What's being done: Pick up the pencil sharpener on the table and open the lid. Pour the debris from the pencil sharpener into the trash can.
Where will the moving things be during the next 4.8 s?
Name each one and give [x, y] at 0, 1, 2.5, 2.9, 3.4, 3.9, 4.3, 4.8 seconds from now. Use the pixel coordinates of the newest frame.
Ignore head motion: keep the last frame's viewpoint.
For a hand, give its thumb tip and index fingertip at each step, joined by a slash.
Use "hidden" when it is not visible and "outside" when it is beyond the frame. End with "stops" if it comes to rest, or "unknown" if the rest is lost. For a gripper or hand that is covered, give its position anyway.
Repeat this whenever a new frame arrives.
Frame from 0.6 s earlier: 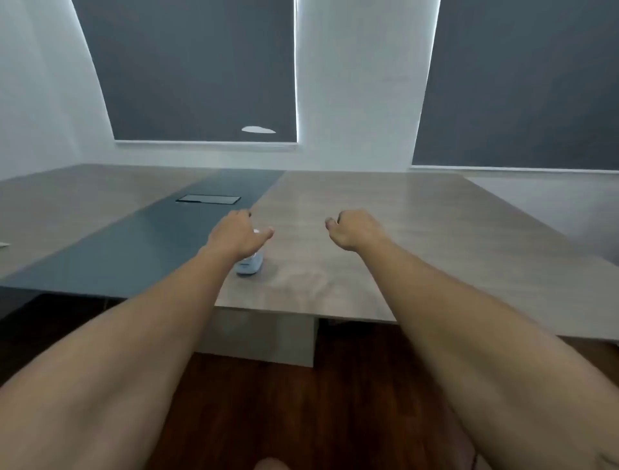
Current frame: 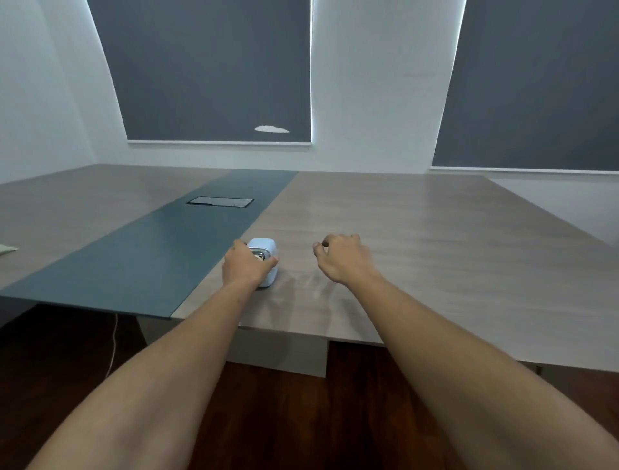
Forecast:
light blue pencil sharpener: [262, 262] [313, 247] hidden [267, 268] stops
translucent blue shavings tray: hidden hidden [363, 256] [517, 268] outside outside outside outside
left hand: [277, 258]/[247, 251] [307, 230]/[309, 235] [307, 234]/[284, 225] [452, 237]/[427, 236] outside outside outside outside
right hand: [319, 241]/[329, 248] [328, 236]/[318, 260] [370, 244]/[375, 251] [539, 251]/[539, 262] outside outside outside outside

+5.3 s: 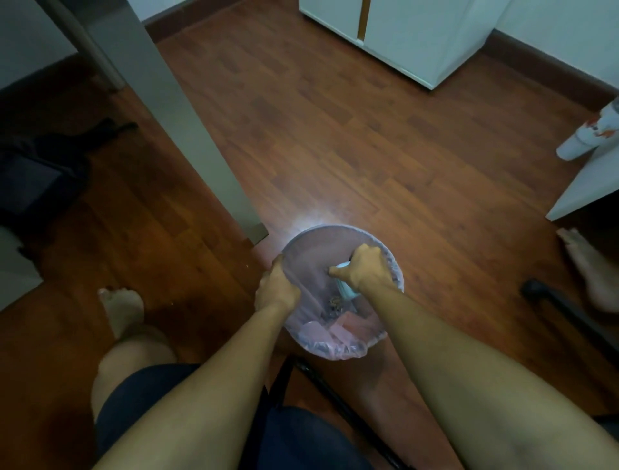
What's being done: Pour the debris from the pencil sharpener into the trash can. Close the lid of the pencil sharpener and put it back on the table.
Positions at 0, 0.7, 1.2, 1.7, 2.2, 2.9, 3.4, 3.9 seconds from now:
translucent blue shavings tray: [346, 283] [297, 202] hidden hidden hidden hidden hidden hidden
left hand: [292, 284]/[282, 255] [216, 199]/[196, 190] unknown
right hand: [329, 270]/[354, 275] [253, 164]/[307, 181] unknown

